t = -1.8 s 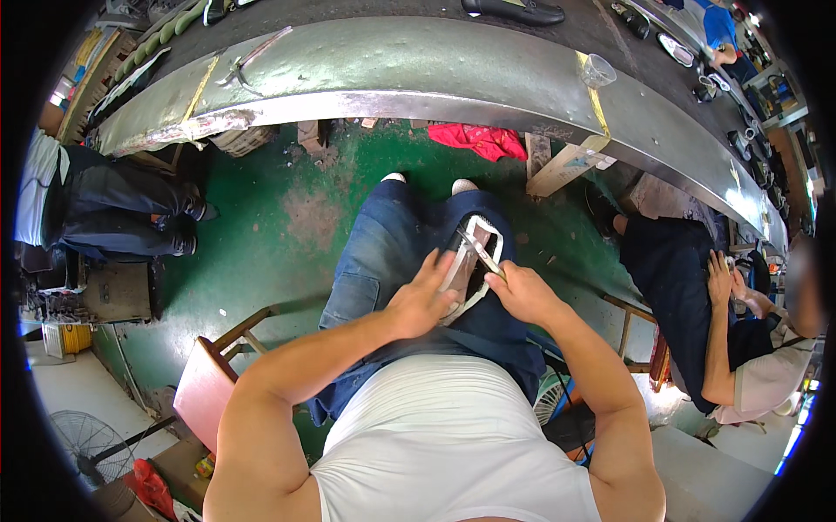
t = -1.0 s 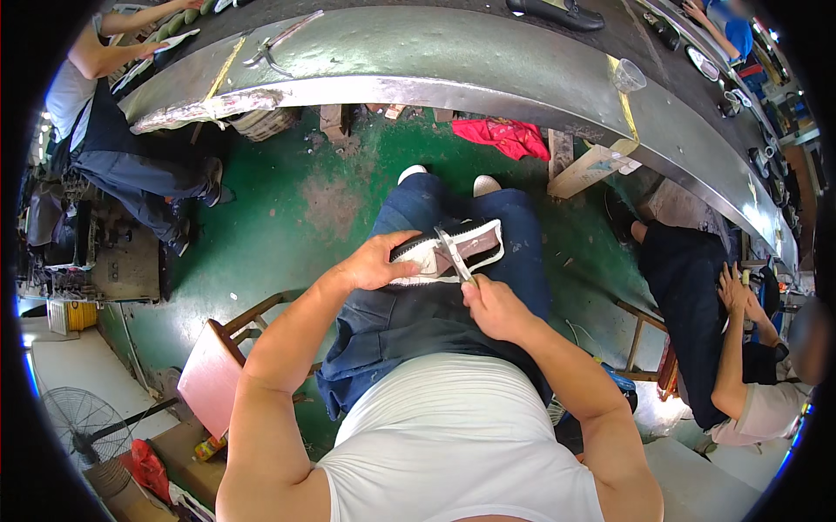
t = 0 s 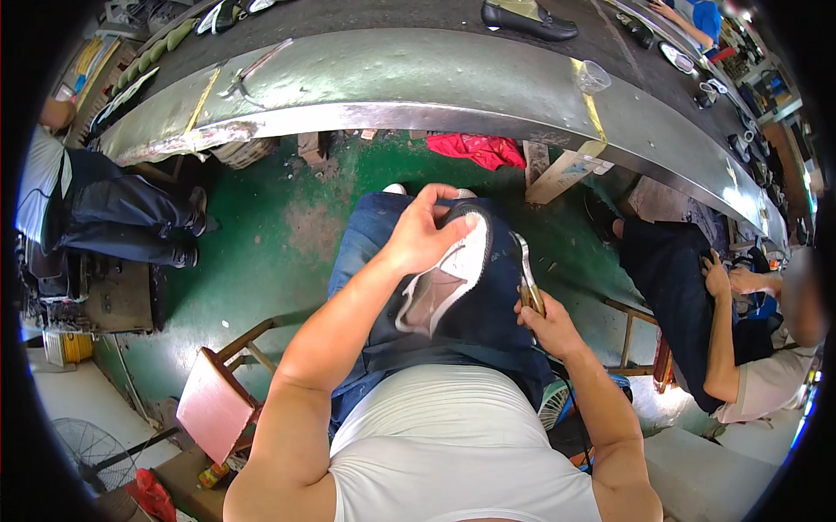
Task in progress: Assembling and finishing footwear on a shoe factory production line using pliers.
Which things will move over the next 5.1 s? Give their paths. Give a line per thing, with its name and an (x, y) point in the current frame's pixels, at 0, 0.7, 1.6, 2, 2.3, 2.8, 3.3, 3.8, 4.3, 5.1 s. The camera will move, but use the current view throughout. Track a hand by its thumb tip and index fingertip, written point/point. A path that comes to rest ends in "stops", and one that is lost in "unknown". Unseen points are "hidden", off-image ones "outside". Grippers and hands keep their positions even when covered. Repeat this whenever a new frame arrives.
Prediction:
metal lasting pliers with olive handles: (529, 278) (494, 290) (483, 276) (490, 286) (512, 284) (494, 255) (495, 303) (504, 313) (489, 262) (514, 282)
black loafer on a green last: (447, 270) (464, 278) (453, 280) (461, 274) (462, 278) (460, 279) (461, 277) (468, 279) (462, 278) (453, 272)
left hand: (468, 234)/(452, 199) (457, 270)/(446, 275) (441, 253)/(452, 249) (465, 251)/(459, 241) (473, 257)/(462, 248) (474, 265)/(452, 256) (484, 262)/(459, 253) (460, 306)/(439, 257) (455, 308)/(434, 254) (449, 290)/(431, 243)
right hand: (521, 309)/(516, 299) (502, 317)/(502, 319) (494, 301)/(504, 301) (490, 311)/(480, 312) (522, 309)/(509, 311) (501, 268)/(512, 282) (507, 321)/(511, 312) (516, 323)/(519, 336) (496, 284)/(502, 287) (518, 292)/(510, 307)

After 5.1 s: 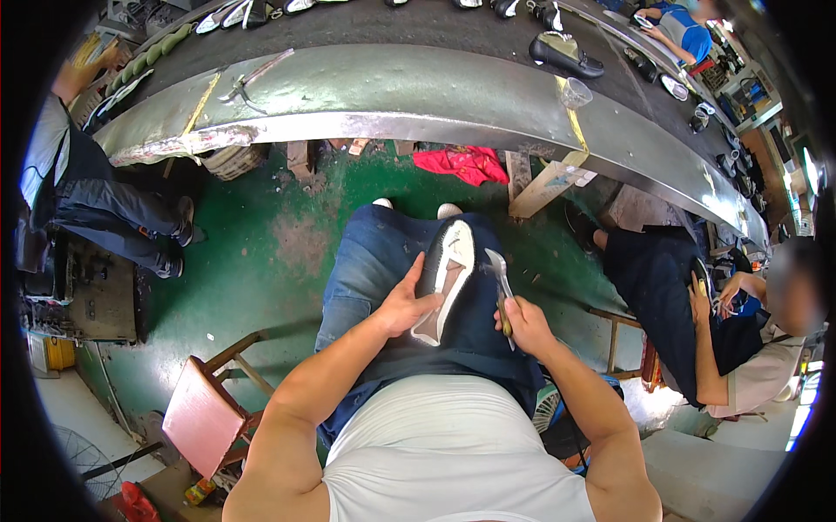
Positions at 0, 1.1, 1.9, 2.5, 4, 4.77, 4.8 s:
metal lasting pliers with olive handles: (504, 288) (488, 329) (488, 329) (482, 331) (506, 83) (491, 92) (492, 92)
black loafer on a green last: (444, 281) (415, 138) (418, 119) (381, 126) (391, 226) (462, 27) (462, 27)
left hand: (442, 297)/(422, 253) (379, 133)/(421, 137) (394, 122)/(431, 118) (366, 167)/(340, 136) (337, 227)/(348, 221) (409, 9)/(395, 10) (394, 9)/(378, 8)
right hand: (507, 298)/(500, 314) (492, 299)/(497, 275) (413, 134)/(416, 105) (500, 359)/(506, 328) (511, 118)/(524, 97) (514, 132)/(521, 104) (513, 131)/(520, 103)

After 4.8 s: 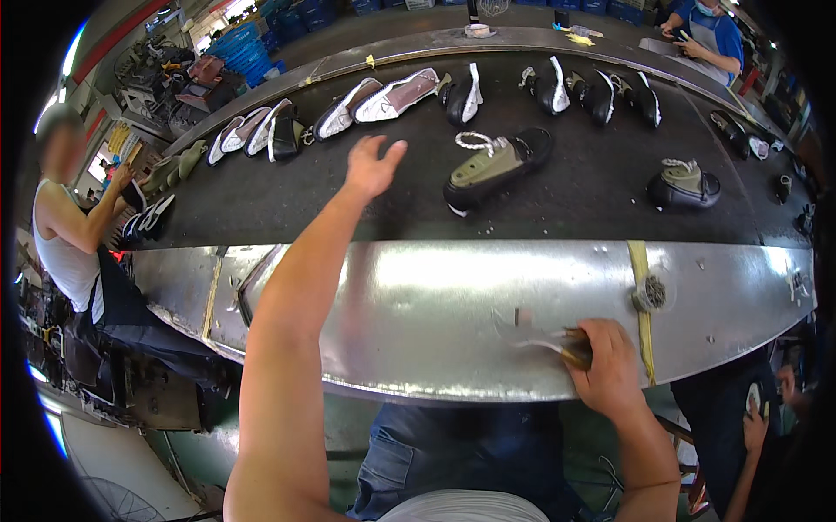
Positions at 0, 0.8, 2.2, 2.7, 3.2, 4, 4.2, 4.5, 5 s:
metal lasting pliers with olive handles: (541, 341) (537, 359) (533, 428) (488, 466) (443, 492) (377, 491) outside outside outside
black loafer with white lining and brown insole: (397, 97) (399, 98) (380, 428) (461, 502) (450, 516) (403, 512) (400, 512) (416, 512) (422, 516)
black loafer with white lining and brown insole: (346, 110) (362, 95) (279, 302) stops
left hand: (403, 144)/(386, 137) (387, 110)/(361, 110) (371, 453)/(348, 417) (429, 502)/(438, 490) (416, 508)/(419, 495) (410, 503)/(393, 454) (390, 500)/(389, 459) (406, 489)/(409, 459) (414, 491)/(415, 458)
right hand: (570, 361)/(582, 326) (558, 369)/(570, 335) (525, 409)/(530, 392) (491, 469)/(499, 455) (464, 500)/(473, 476) (409, 488)/(426, 474) outside outside outside

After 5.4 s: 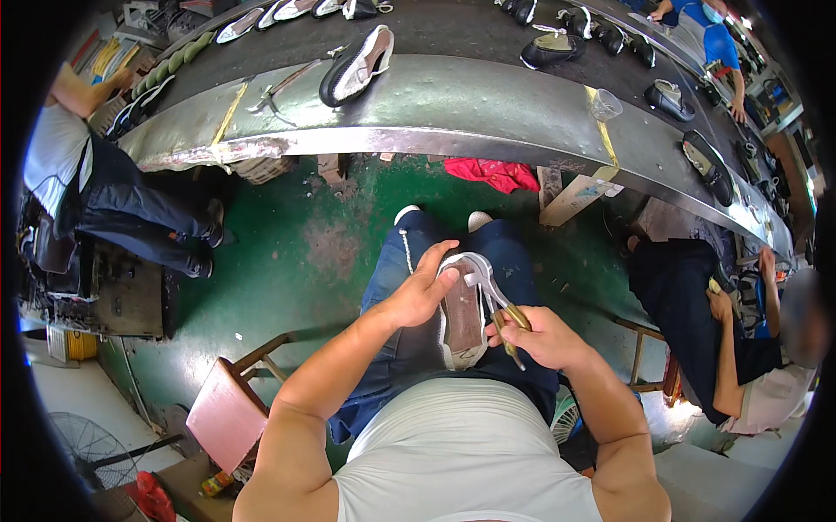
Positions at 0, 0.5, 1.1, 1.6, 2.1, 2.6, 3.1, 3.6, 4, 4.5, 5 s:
metal lasting pliers with olive handles: (494, 298) (486, 288) (512, 299) (517, 287) (530, 332) (501, 342) (505, 332) (507, 322) (524, 306) (509, 286) (494, 325)
black loafer with white lining and brown insole: (462, 309) (458, 307) (465, 308) (483, 307) (485, 310) (489, 307) (491, 312) (483, 297) (489, 296) (491, 298) (482, 301)
left hand: (456, 271)/(454, 242) (449, 266)/(452, 242) (464, 268)/(467, 246) (462, 313)/(463, 276) (470, 350)/(458, 299) (477, 355)/(459, 301) (467, 322)/(469, 304) (451, 299)/(449, 290) (474, 313)/(481, 284) (476, 323)/(467, 288) (472, 345)/(454, 293)
right hand: (503, 327)/(491, 326) (491, 312)/(493, 299) (514, 335)/(512, 333) (493, 318)/(514, 303) (537, 356)/(537, 335) (524, 356)/(516, 341) (533, 353)/(537, 343) (522, 340)/(521, 319) (535, 327)/(537, 322) (518, 305)/(528, 311) (510, 341)/(516, 343)

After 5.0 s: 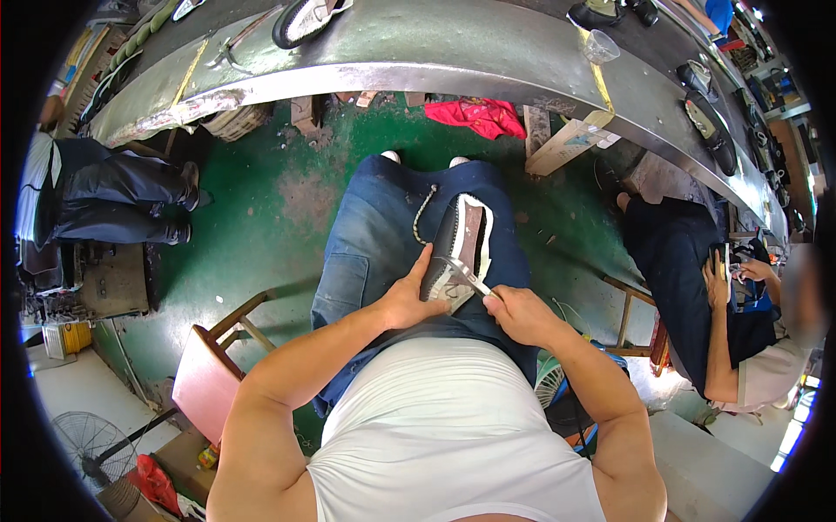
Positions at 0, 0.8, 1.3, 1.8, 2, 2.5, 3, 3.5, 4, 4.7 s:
metal lasting pliers with olive handles: (472, 281) (511, 279) (493, 260) (482, 261) (486, 247) (502, 244) (483, 226) (475, 259) (473, 275) (499, 263)
black loafer with white lining and brown insole: (458, 253) (457, 250) (465, 255) (457, 248) (458, 249) (458, 248) (459, 251) (457, 252) (457, 249) outside
left hand: (447, 301)/(428, 244) (453, 254)/(441, 214) (445, 257)/(445, 242) (454, 244)/(439, 215) (453, 245)/(439, 213) (453, 248)/(460, 219) (455, 262)/(458, 223) (456, 265)/(435, 224) (446, 296)/(428, 234) outside
right hand: (488, 298)/(495, 301) (515, 312)/(515, 297) (510, 293)/(516, 281) (490, 289)/(492, 276) (493, 276)/(494, 274) (502, 264)/(497, 274) (491, 239)/(499, 258) (484, 272)/(496, 273) (487, 296)/(494, 295) (511, 267)/(491, 283)

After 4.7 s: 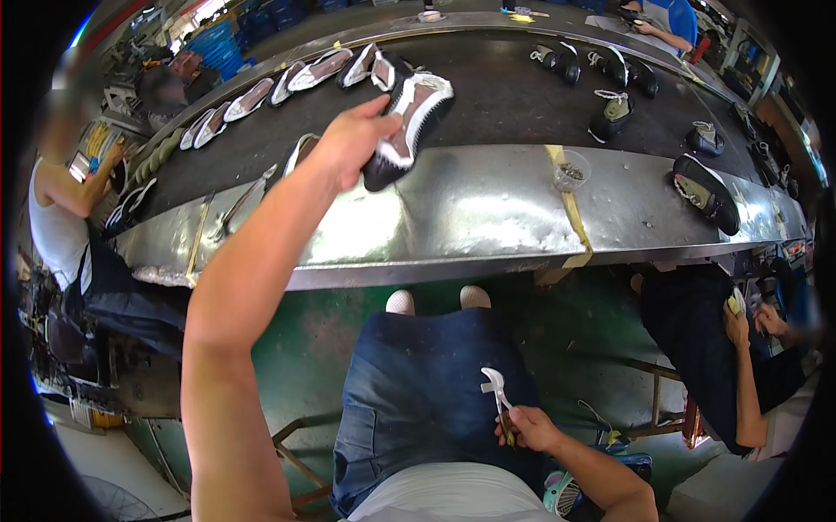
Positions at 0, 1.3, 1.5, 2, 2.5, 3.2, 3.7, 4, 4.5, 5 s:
metal lasting pliers with olive handles: (502, 405) (501, 400) (491, 419) (455, 428) (458, 393) (474, 393) (484, 420) (478, 431) (461, 427) (482, 394)
black loafer with white lining and brown insole: (408, 129) (400, 146) stops
black loafer with white lining and brown insole: (300, 154) (383, 370) (434, 405) (440, 404) (442, 392) (449, 396) (465, 392) (471, 390) (473, 377) (472, 378)
left hand: (400, 119)/(390, 104) (357, 373)/(342, 310) (413, 399)/(392, 352) (413, 401)/(412, 370) (422, 378)/(425, 354) (432, 385)/(434, 357) (434, 426)/(446, 384) (448, 442)/(440, 396) (422, 391)/(435, 385) (445, 403)/(442, 376)
right hand: (512, 408)/(496, 421) (504, 416)/(497, 421) (492, 445)/(494, 435) (464, 458)/(456, 447) (457, 415)/(461, 413) (470, 425)/(473, 418) (491, 442)/(498, 434) (498, 447)/(492, 422) (476, 448)/(484, 438) (499, 413)/(504, 403)

